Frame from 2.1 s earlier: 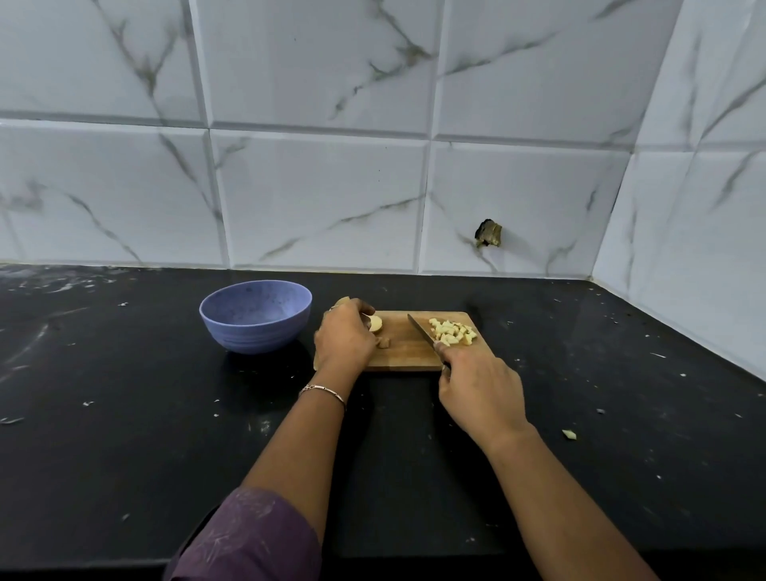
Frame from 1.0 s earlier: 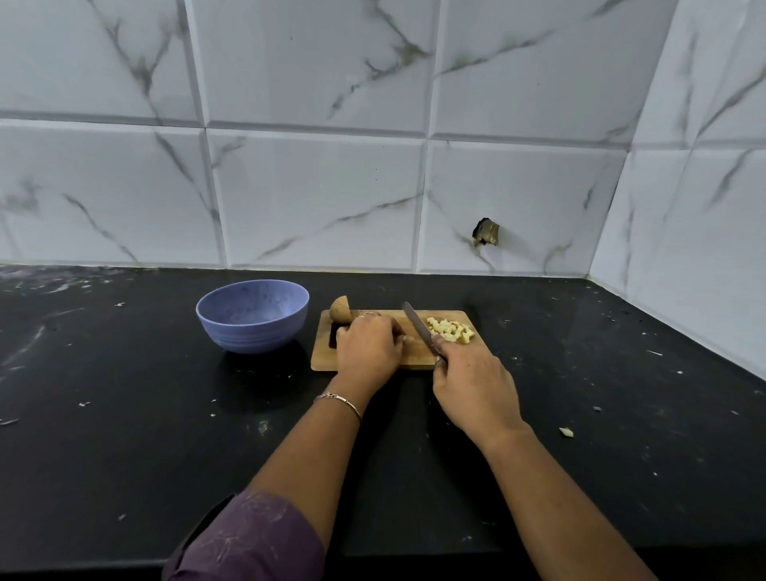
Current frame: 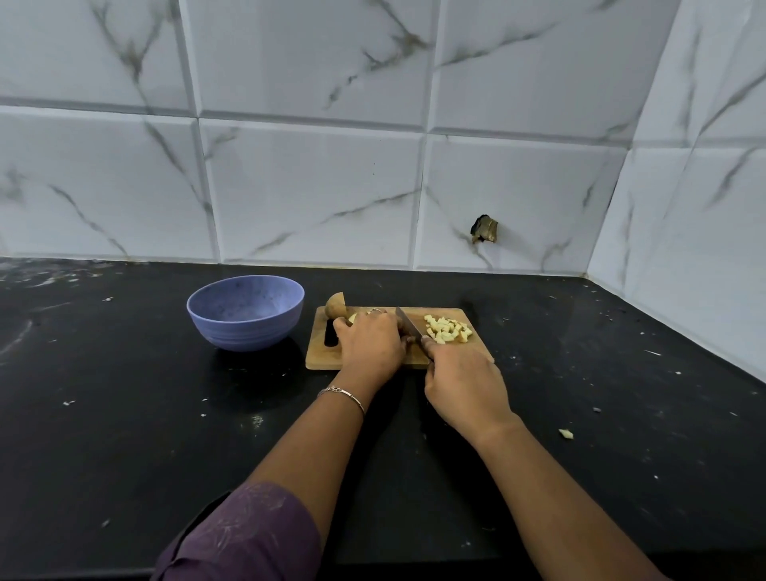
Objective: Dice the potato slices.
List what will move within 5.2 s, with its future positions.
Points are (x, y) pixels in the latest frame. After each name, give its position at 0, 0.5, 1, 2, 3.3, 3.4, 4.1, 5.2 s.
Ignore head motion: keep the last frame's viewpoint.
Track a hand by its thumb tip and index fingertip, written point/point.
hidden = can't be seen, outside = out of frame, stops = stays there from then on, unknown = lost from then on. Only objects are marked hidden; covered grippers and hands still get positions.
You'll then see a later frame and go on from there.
small kitchen knife: (416, 334) (419, 329) (413, 333) (408, 331) (408, 337) (410, 340) (416, 338) (439, 336)
left hand: (405, 330)/(399, 329) (400, 331)/(394, 332) (397, 331)/(394, 330) (394, 331)/(395, 331) (398, 329)/(394, 337) (398, 329)/(395, 336) (379, 316)/(383, 314) (425, 334)/(428, 316)
right hand: (431, 351)/(419, 323) (432, 347)/(424, 313) (425, 350)/(414, 316) (424, 351)/(414, 314) (424, 354)/(409, 322) (425, 354)/(410, 326) (427, 352)/(427, 342) (446, 346)/(449, 338)

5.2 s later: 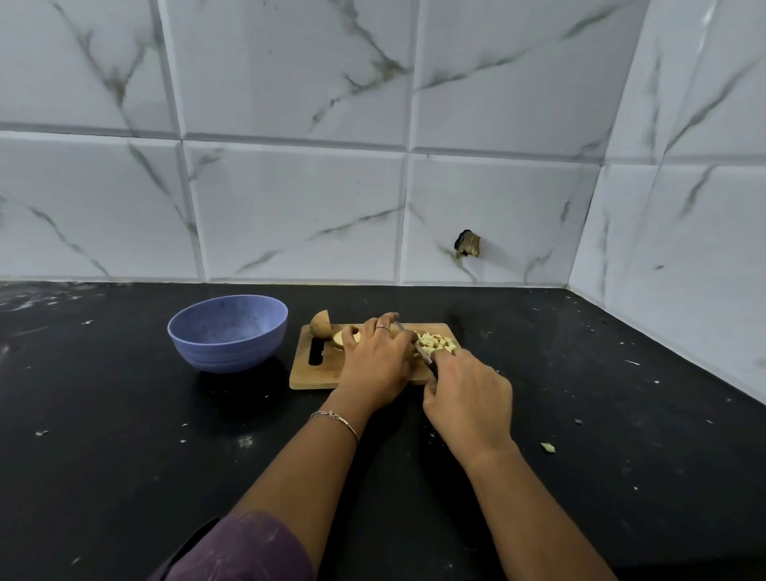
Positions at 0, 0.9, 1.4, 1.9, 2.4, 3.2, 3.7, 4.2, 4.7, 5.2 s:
small kitchen knife: (421, 352) (418, 354) (402, 346) (405, 356) (403, 360) (395, 362) (393, 359) (391, 356) (385, 357) (394, 357)
small skin-on potato piece: hidden hidden (363, 356) (380, 357) (385, 357) (383, 357) stops
left hand: (409, 350)/(412, 332) (398, 354)/(414, 325) (346, 347)/(348, 330) (377, 356)/(376, 351) (378, 355)/(383, 354) (377, 350)/(375, 349) (380, 349)/(373, 351) stops
right hand: (428, 363)/(432, 354) (425, 365)/(423, 351) (412, 363)/(411, 326) (419, 381)/(416, 344) (420, 384)/(419, 342) (411, 383)/(404, 344) (415, 384)/(399, 341) (411, 384)/(400, 341) (407, 382)/(390, 340) (417, 385)/(403, 340)

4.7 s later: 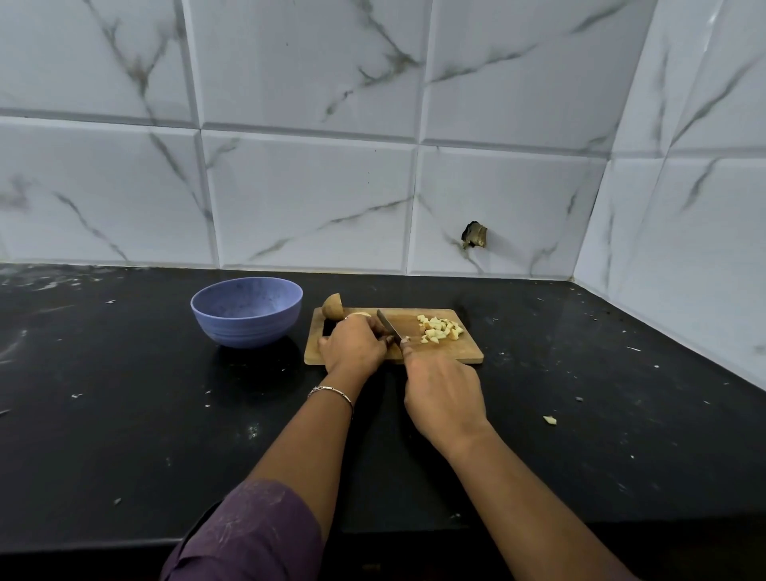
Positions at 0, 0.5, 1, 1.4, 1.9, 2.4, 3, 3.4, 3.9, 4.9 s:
small kitchen knife: (396, 334) (405, 335) (395, 333) (391, 335) (402, 336) (400, 340) (425, 341) (426, 332) (412, 331) (410, 333)
round potato slice: (359, 315) (359, 315) (359, 315) (359, 315) (359, 315) (359, 315) (359, 315) (359, 315) (366, 317) (393, 334)
small skin-on potato piece: (390, 339) (390, 339) (389, 338) (390, 340) (406, 339) hidden hidden hidden hidden hidden
left hand: (388, 333)/(382, 337) (389, 332)/(381, 335) (380, 332)/(380, 333) (382, 332)/(381, 335) (384, 329)/(378, 333) (364, 328)/(372, 324) (362, 328)/(360, 319) (344, 328)/(344, 307) (370, 329)/(358, 309) (398, 337)/(386, 327)
right hand: (417, 358)/(401, 319) (426, 362)/(413, 320) (415, 363)/(406, 318) (414, 361)/(398, 321) (427, 360)/(409, 323) (416, 355)/(412, 322) (444, 357)/(432, 334) (443, 352)/(438, 327) (430, 347)/(425, 318) (423, 354)/(417, 318)

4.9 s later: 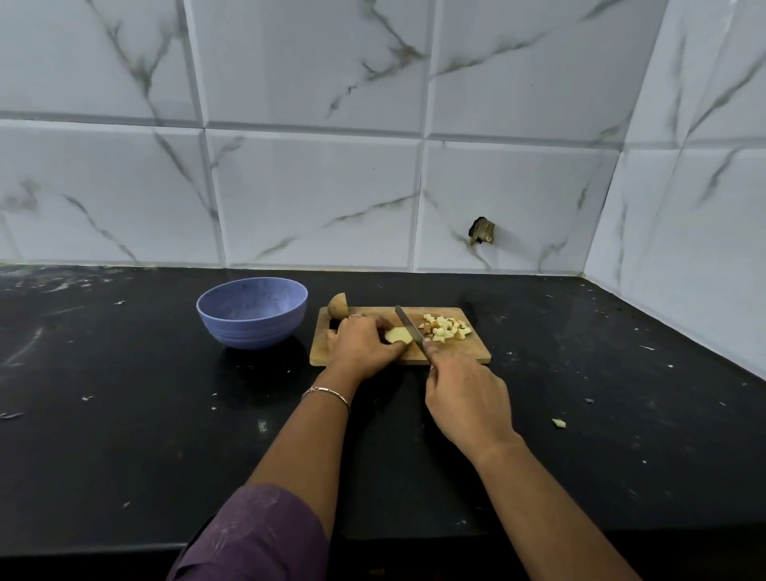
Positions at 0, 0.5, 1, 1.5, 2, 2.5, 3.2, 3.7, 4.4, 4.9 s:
small kitchen knife: (415, 334) (410, 331) (416, 328) (405, 329) (402, 327) (402, 328) (412, 317) (400, 329) stops
right hand: (429, 355)/(423, 318) (427, 353)/(415, 319) (433, 358)/(425, 314) (423, 358)/(415, 316) (418, 358)/(407, 316) (421, 362)/(407, 316) (422, 352)/(422, 303) (417, 364)/(410, 319) (417, 359)/(404, 322) (418, 359)/(402, 320)

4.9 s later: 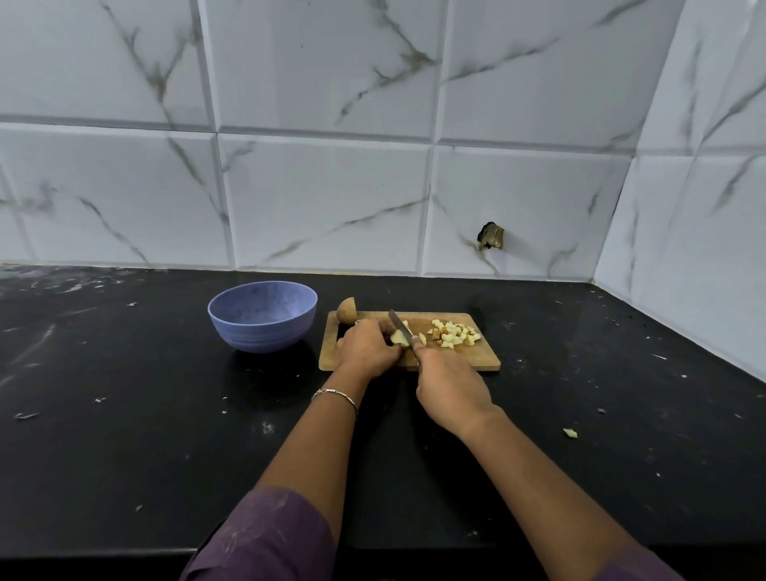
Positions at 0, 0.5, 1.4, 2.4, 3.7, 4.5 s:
left hand: (399, 343)/(399, 337) (400, 341)/(396, 339) (395, 341)/(391, 332) (390, 339)/(387, 333) (392, 337)/(387, 336) (390, 334)/(399, 316)
right hand: (427, 365)/(412, 326) (425, 363)/(415, 323) (416, 363)/(405, 325) (419, 361)/(411, 322) (411, 361)/(399, 323) (415, 351)/(418, 351)

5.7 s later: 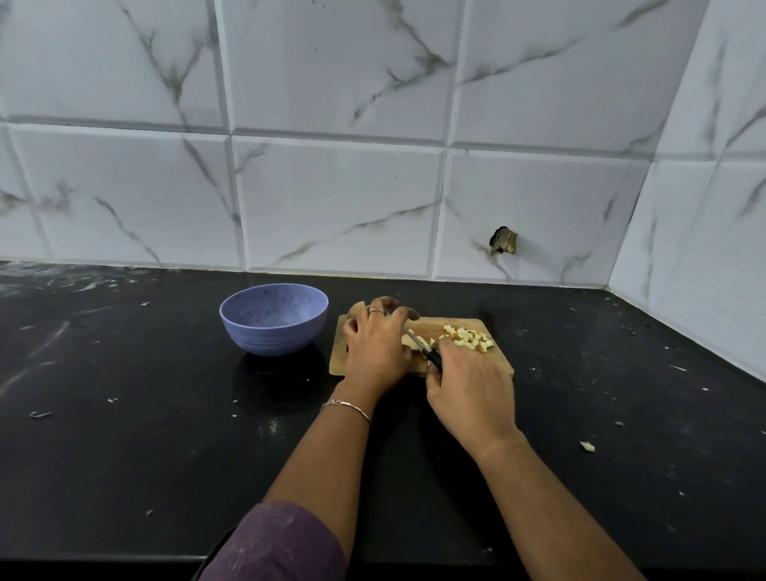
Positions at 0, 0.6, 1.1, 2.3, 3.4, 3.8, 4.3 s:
small kitchen knife: (421, 345) (443, 324) (438, 327) (449, 325) (450, 356) (445, 358) (446, 352)
round potato slice: (413, 341) (427, 346) (425, 345) (428, 343) (387, 329) stops
left hand: (402, 340)/(414, 311) (437, 353)/(427, 325) (425, 345)/(422, 335) (429, 338)/(439, 328) (421, 348)/(422, 346) stops
right hand: (426, 354)/(430, 352) (460, 337)/(463, 334) (455, 338)/(458, 340) (466, 338)/(466, 335) (463, 385)/(462, 342) (458, 392)/(457, 344) (465, 395)/(459, 343)

